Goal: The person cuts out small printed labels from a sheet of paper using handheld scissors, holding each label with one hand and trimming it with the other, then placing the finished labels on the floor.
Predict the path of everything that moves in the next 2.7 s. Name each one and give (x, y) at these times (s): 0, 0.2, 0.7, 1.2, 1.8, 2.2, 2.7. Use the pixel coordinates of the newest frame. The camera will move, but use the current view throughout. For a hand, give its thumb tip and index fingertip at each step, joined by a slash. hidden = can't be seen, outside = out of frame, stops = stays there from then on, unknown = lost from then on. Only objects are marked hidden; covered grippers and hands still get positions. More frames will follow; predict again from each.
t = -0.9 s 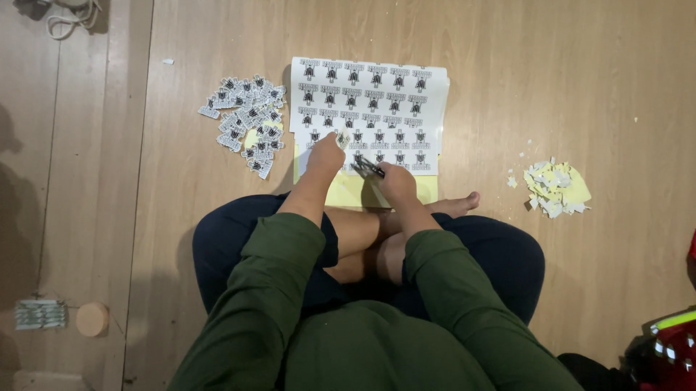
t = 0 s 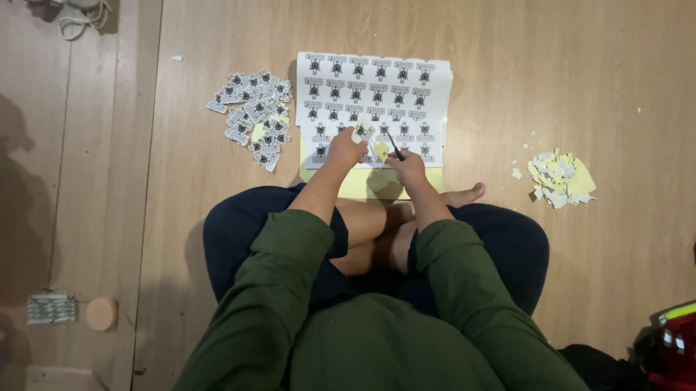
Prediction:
black scissors: (396, 149) (395, 135) (399, 123) (410, 138) (396, 143) (401, 139) (415, 132)
small printed label cutout: (369, 138) (371, 138) (370, 138) (372, 147) (372, 163) (362, 143) (375, 138)
left hand: (364, 144)/(356, 132) (366, 147)/(363, 135) (371, 148)/(369, 149) (368, 156)/(352, 158) (367, 163)/(359, 167) (361, 150)/(350, 136) (378, 158)/(375, 163)
right hand: (388, 160)/(389, 158) (389, 138)/(388, 144) (385, 128)/(393, 140) (392, 141)/(395, 141) (380, 149)/(387, 152) (388, 142)/(389, 146) (394, 138)/(398, 143)

